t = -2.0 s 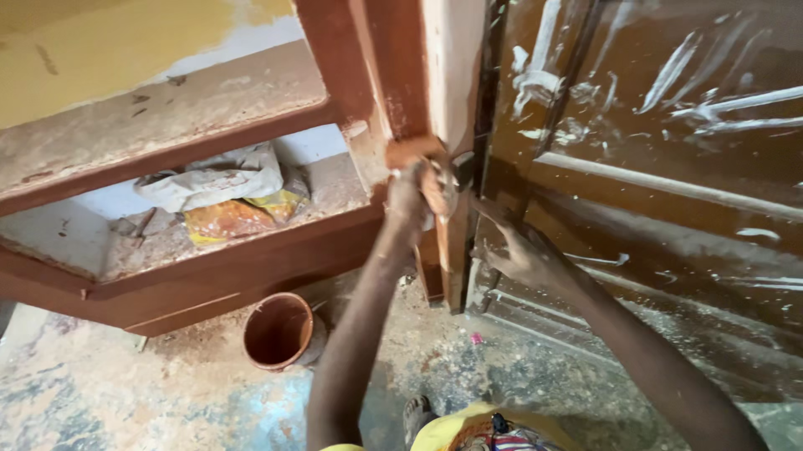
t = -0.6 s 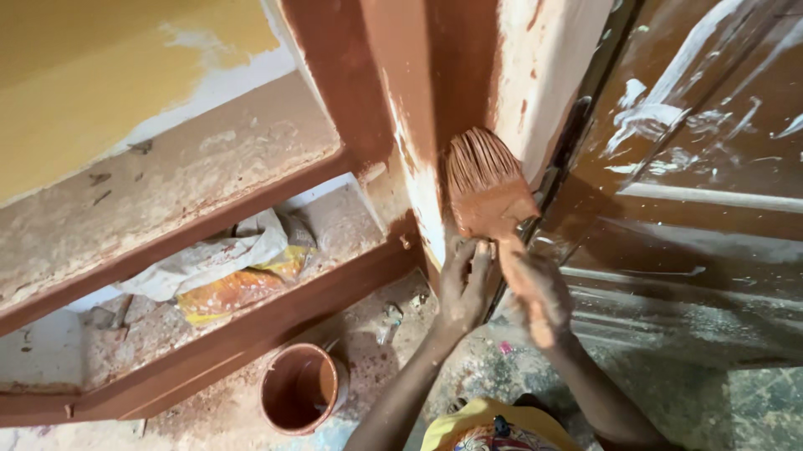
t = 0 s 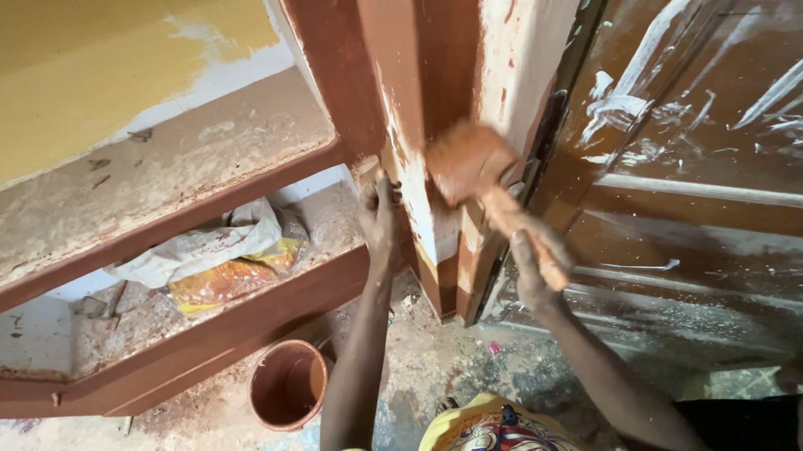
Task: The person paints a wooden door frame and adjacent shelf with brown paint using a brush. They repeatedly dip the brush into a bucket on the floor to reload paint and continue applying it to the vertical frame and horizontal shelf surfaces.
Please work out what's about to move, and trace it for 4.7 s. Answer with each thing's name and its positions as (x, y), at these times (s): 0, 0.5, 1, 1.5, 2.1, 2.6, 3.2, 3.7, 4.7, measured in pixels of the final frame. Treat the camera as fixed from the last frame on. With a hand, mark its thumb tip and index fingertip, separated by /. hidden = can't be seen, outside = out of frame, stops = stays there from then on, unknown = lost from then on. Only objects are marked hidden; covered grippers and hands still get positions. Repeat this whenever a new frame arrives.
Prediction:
wide paintbrush coated in brown paint: (484, 183) (472, 240) (478, 179) (488, 186) (474, 249) (484, 265) (490, 189) (513, 178) (545, 161)
left hand: (382, 177)/(393, 194) (390, 183)/(398, 178) (379, 180)/(389, 169) (388, 157)/(391, 140) (402, 177)/(415, 158) (381, 208)/(396, 195) (385, 186)/(392, 173) (396, 198)/(398, 182) (396, 201)/(396, 187)
right hand: (518, 238)/(514, 224) (490, 276)/(485, 265) (488, 242)/(487, 233) (513, 254)/(517, 244) (491, 283)/(489, 273) (512, 280)/(502, 263) (519, 250)/(515, 228) (550, 232)/(541, 215) (561, 229)/(552, 219)

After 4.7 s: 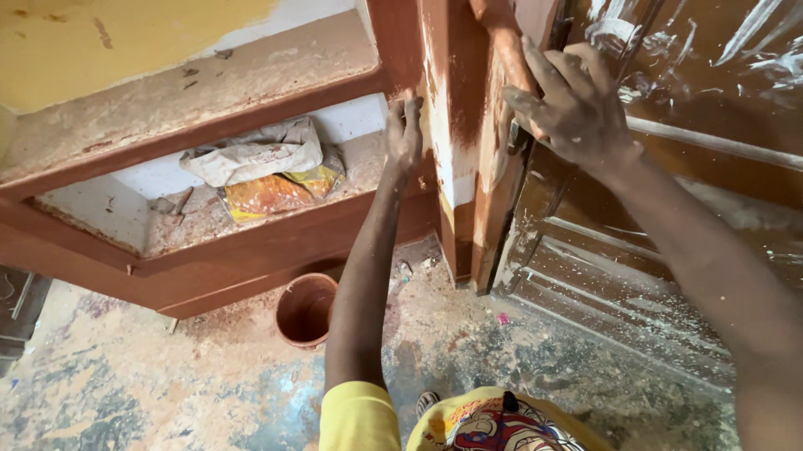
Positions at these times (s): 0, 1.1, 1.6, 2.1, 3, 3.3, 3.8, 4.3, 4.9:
wide paintbrush coated in brown paint: (502, 28) (435, 75) (426, 71) (423, 113) (420, 151) (400, 59) (404, 148) outside (383, 29)
left hand: (410, 101)/(416, 102) (340, 79)/(339, 84) (348, 90)/(349, 88) (390, 137)/(418, 147) (406, 169)/(401, 155) (380, 84)/(381, 73) (395, 148)/(402, 151) (349, 28)/(348, 2) (368, 61)/(364, 44)
right hand: (512, 91)/(505, 80) (475, 142)/(471, 94) (466, 107)/(448, 84) (448, 176)/(428, 146) (435, 167)/(440, 139) (465, 86)/(470, 59) (484, 52)/(484, 20) (485, 51)/(486, 16) (482, 47)/(486, 8)

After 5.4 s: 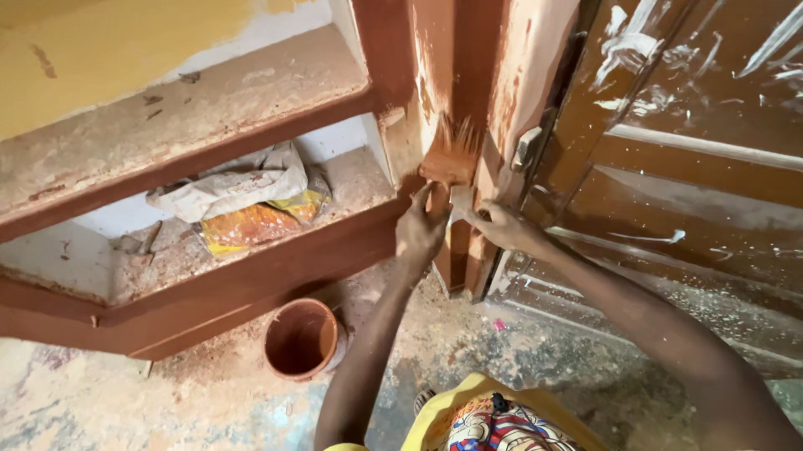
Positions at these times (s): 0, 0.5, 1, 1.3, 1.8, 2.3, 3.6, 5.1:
wide paintbrush coated in brown paint: (445, 169) (503, 111) (478, 102) (479, 160) (522, 79) (571, 32) (499, 194) (343, 307)
left hand: (449, 207)/(425, 185) (472, 202)/(455, 189) (475, 186)/(457, 175) (446, 184)/(429, 171) (459, 174)/(445, 163) (452, 153)/(437, 142) (447, 183)/(433, 172) (355, 308)/(361, 309)
right hand: (471, 208)/(480, 195) (509, 118)/(501, 120) (496, 140)/(495, 131) (501, 171)/(501, 157) (530, 122)/(516, 91) (590, 54)/(578, 25) (522, 213)/(508, 203) (364, 318)/(364, 308)

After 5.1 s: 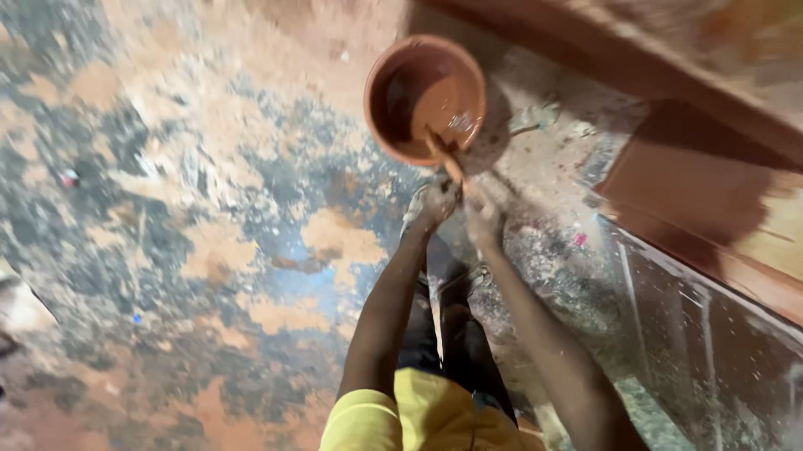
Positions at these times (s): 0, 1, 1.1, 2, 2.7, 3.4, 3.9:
wide paintbrush coated in brown paint: (445, 155) (434, 163) (440, 177) (716, 217) outside outside hidden
left hand: (462, 173)/(464, 175) (442, 224)/(441, 222) (449, 227)/(444, 226) (637, 246)/(657, 213) outside outside unknown
right hand: (467, 200)/(474, 184) (466, 212)/(466, 207) (470, 229)/(470, 223) (566, 280)/(564, 266) outside outside outside

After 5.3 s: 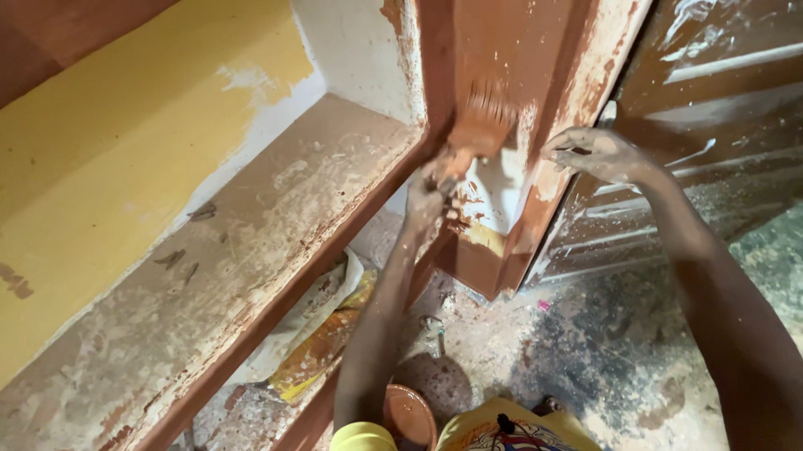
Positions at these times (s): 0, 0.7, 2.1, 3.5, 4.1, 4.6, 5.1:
wide paintbrush coated in brown paint: (472, 142) (455, 53) (476, 76) (491, 101) (497, 144) (481, 71) (501, 201)
left hand: (454, 177)/(448, 156) (424, 108)/(407, 75) (393, 142)/(446, 106) (423, 147)/(455, 126) (448, 194)/(488, 160) (445, 162)/(465, 118) (489, 254)/(480, 237)
right hand: (557, 161)/(547, 149) (533, 146)/(534, 124) (598, 97)/(585, 84) (602, 94)/(583, 84) (586, 131)/(577, 107) (586, 173)/(568, 164) (545, 227)/(530, 222)

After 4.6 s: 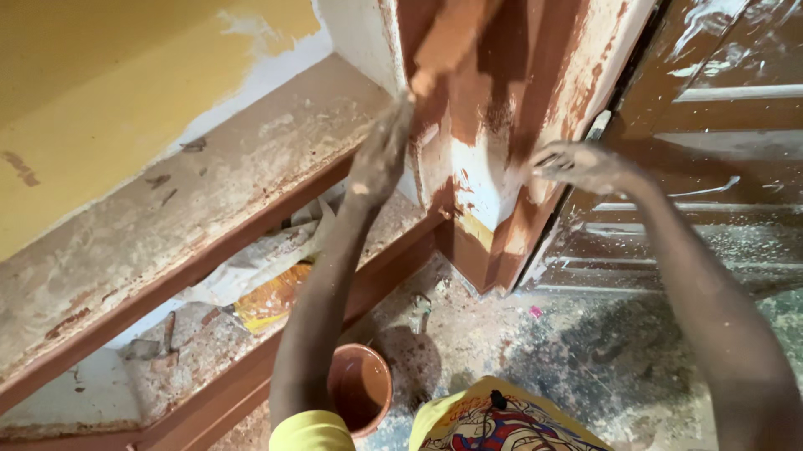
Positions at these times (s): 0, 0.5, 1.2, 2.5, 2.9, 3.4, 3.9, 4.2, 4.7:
wide paintbrush coated in brown paint: (439, 53) (468, 192) (459, 124) (443, 132) (440, 193) (449, 136) (440, 122) (449, 151) (435, 112)
left hand: (396, 138)/(414, 98) (441, 241)/(441, 223) (427, 174)/(425, 152) (408, 179)/(412, 161) (421, 210)/(422, 201) (419, 179)/(422, 163) (413, 167)/(411, 148) (420, 186)/(422, 173) (408, 158)/(405, 141)
right hand: (535, 177)/(529, 166) (501, 226)/(493, 219) (516, 161)/(510, 154) (527, 116)/(516, 75) (525, 117)/(515, 77) (526, 124)/(511, 76) (523, 106)/(510, 69) (522, 118)/(520, 72) (528, 122)/(514, 83)

